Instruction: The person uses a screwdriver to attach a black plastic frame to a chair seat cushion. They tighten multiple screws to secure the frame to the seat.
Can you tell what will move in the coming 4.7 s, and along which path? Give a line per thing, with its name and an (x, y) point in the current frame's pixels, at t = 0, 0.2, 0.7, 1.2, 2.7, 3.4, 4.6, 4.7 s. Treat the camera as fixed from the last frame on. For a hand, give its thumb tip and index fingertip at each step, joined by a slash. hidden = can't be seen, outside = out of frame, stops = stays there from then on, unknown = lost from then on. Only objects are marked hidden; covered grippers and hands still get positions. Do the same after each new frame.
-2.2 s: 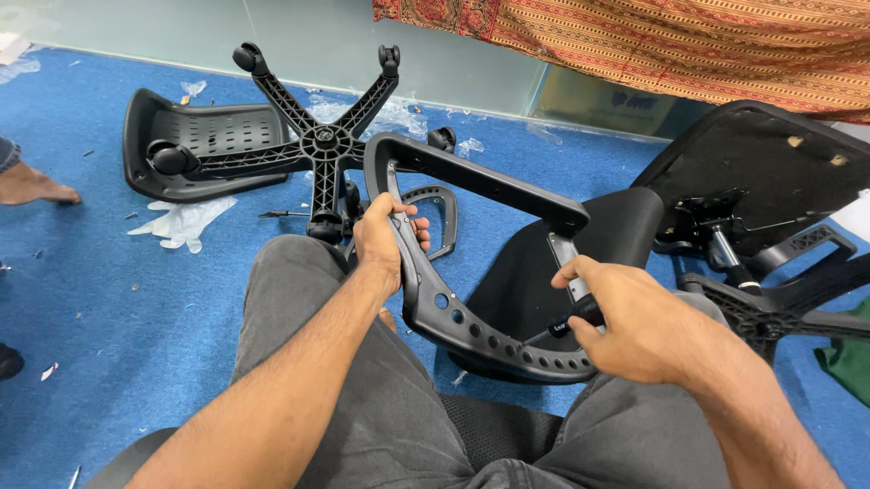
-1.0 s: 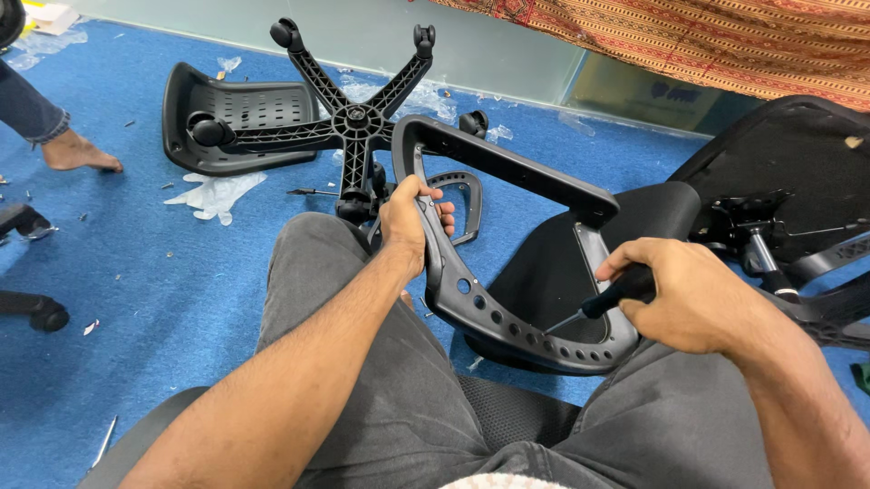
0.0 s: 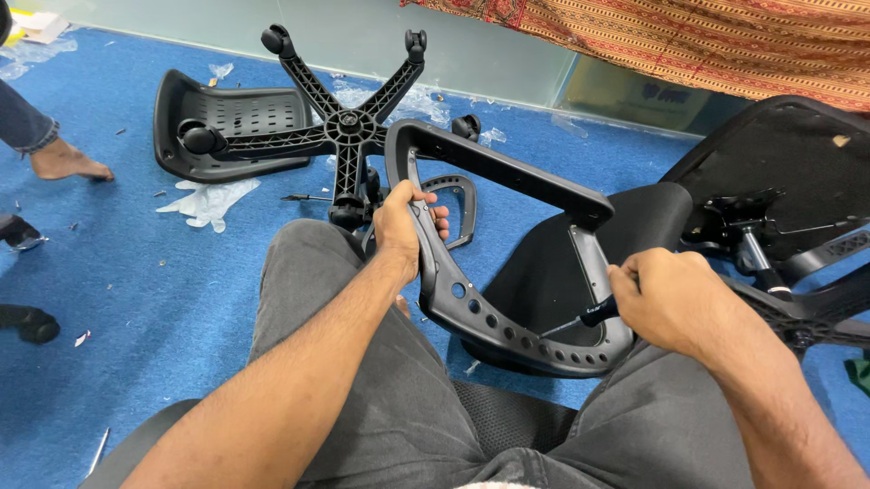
black-handled screwdriver: (595, 314) (595, 310) (596, 314) (594, 321) (598, 313) (606, 308) (650, 240) (640, 234)
right hand: (611, 271)/(624, 286) (605, 298)/(593, 278) (606, 281)/(640, 295) (599, 299)/(616, 277) (615, 286)/(618, 272) (608, 309)/(613, 258) (670, 229)/(697, 224) (657, 219)/(684, 215)

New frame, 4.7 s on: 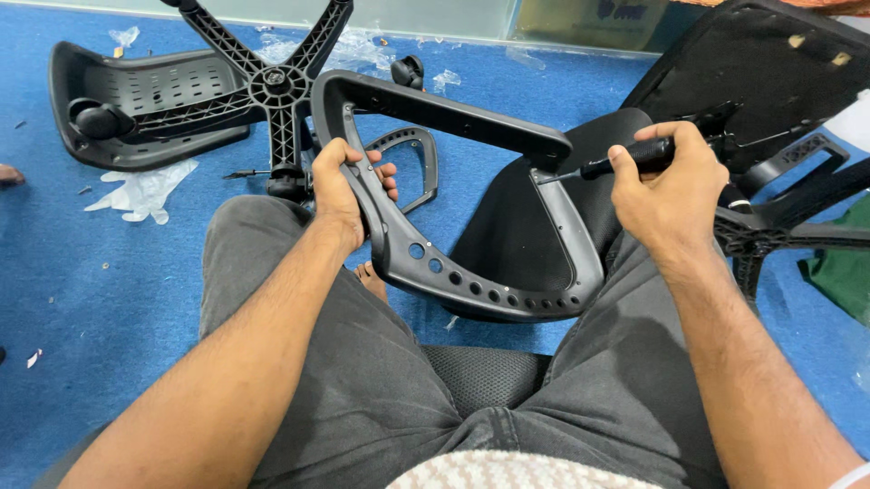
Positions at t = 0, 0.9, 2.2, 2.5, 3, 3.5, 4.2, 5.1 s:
black-handled screwdriver: (601, 167) (593, 149) (600, 164) (594, 161) (601, 159) (598, 165) (608, 152) (607, 173)
left hand: (355, 149)/(377, 154) (361, 149)/(385, 152) (375, 153)/(396, 153) (375, 153)/(396, 154) (374, 152)/(395, 153) (372, 154)/(392, 154) (347, 109)/(381, 122) (368, 115)/(386, 128)
right hand: (617, 149)/(644, 141) (606, 110)/(636, 122) (618, 134)/(635, 127) (590, 147)/(629, 123) (598, 144)/(630, 119) (610, 162)/(621, 128) (616, 119)/(643, 122) (610, 148)/(646, 140)

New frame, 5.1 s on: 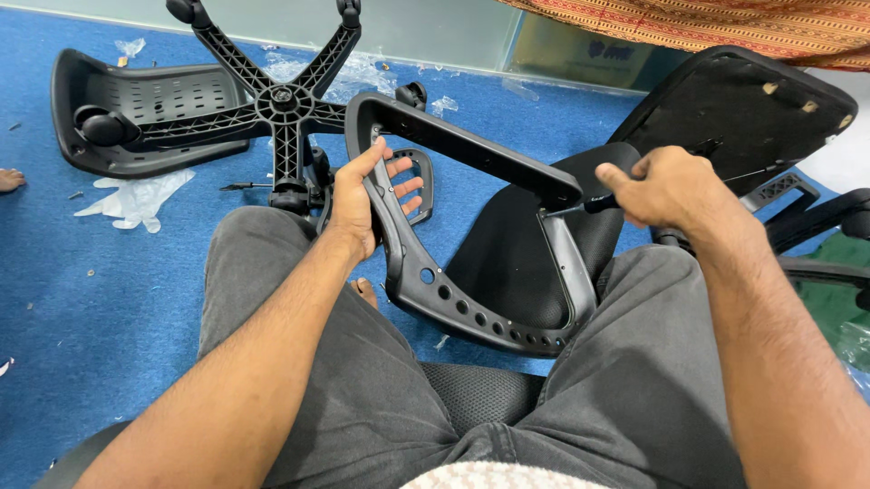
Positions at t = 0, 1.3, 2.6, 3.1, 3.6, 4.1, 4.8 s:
black-handled screwdriver: (601, 202) (555, 211) (424, 135) (416, 95) (427, 69) (420, 24) (458, 102)
black plastic armrest frame: (469, 227) (471, 216) (418, 112) (431, 73) (510, 201) stops
black plastic armrest frame: (402, 187) (402, 187) (402, 187) (402, 187) (402, 187) outside (350, 42)
left hand: (378, 139)/(393, 152) (351, 207)/(368, 224) (331, 182)/(346, 187) (323, 150)/(353, 177) (315, 85)/(295, 83) (290, 35)/(257, 20) (352, 113)/(331, 92)
right hand: (604, 179)/(637, 174) (586, 202)/(582, 205) (438, 129)/(435, 131) (434, 84)/(426, 87) (453, 59)/(447, 73) (447, 16)/(435, 34) (482, 96)/(471, 108)

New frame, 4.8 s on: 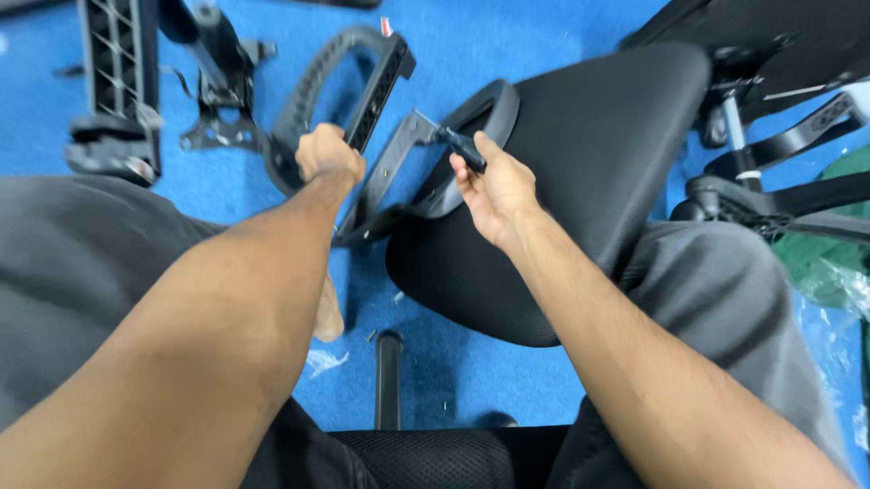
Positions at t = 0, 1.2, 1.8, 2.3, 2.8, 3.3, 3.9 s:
black-handled screwdriver: (457, 141) (553, 277) (545, 300) (588, 245) (593, 241) (590, 225) (583, 216)
black plastic armrest frame: (337, 109) (481, 275) (499, 251) (523, 211) (481, 265) (469, 234) (547, 251)
left hand: (355, 153)/(335, 135) (487, 293)/(475, 271) (509, 290)/(505, 291) (453, 198)/(436, 198) (373, 189)/(394, 208) (391, 201)/(388, 196) (490, 251)/(470, 213)
right hand: (480, 135)/(470, 146) (585, 249)/(583, 252) (526, 242)/(537, 263) (553, 230)/(561, 232) (552, 256)/(544, 250) (549, 229)/(555, 219) (547, 196)/(543, 215)

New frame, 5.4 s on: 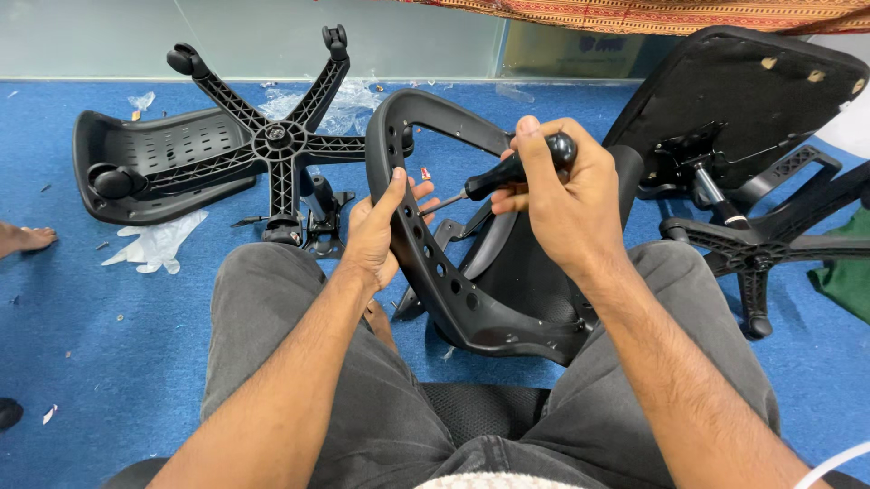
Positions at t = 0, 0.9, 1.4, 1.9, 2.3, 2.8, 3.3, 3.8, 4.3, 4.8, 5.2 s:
black-handled screwdriver: (495, 178) (489, 178) (486, 181) (488, 175) (484, 174) (492, 197) (489, 184) (485, 182) (487, 193) (488, 182) (528, 157)
right hand: (523, 130)/(514, 155) (518, 129)/(511, 148) (497, 145)/(496, 156) (514, 129)/(531, 161) (487, 148)/(497, 145) (511, 186)/(505, 171) (508, 189)/(502, 134) (501, 169)/(521, 130) (505, 150)/(523, 129) (499, 151)/(516, 131) (540, 124)/(556, 101)

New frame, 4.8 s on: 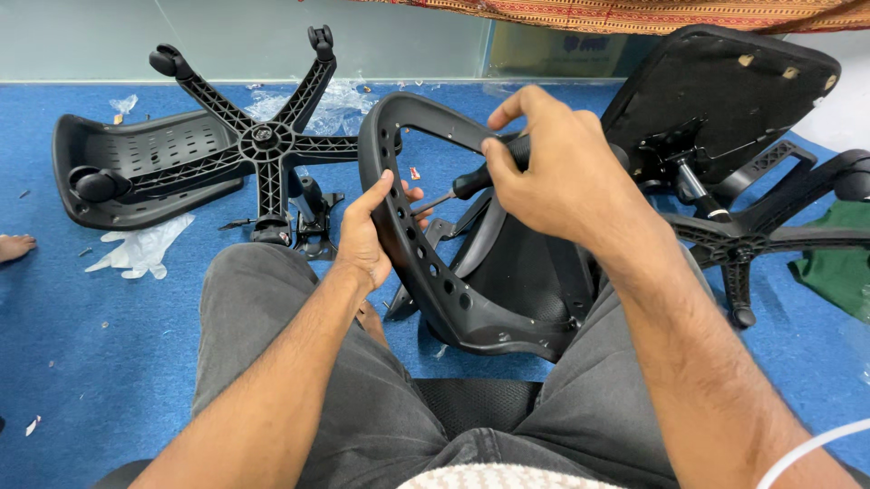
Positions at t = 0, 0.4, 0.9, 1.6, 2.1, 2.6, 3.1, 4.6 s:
black-handled screwdriver: (478, 179) (518, 154) (493, 228) (437, 224) (445, 225) (485, 204) (456, 140) (465, 146)
black plastic armrest frame: (477, 230) (474, 233) (474, 233) (476, 232) (474, 232) (465, 250) (466, 252) (475, 259)
left hand: (384, 172)/(405, 186) (377, 162)/(400, 191) (395, 183)/(398, 185) (395, 182)/(401, 182) (397, 183)/(404, 181) (387, 180)/(391, 191) (388, 181)/(385, 177) (402, 191)/(397, 186)
right hand: (490, 148)/(506, 128) (529, 121)/(545, 99) (526, 143)/(526, 148) (418, 228)/(421, 223) (425, 225)/(426, 221) (465, 209)/(473, 165) (469, 114)/(489, 95) (482, 100)/(514, 126)

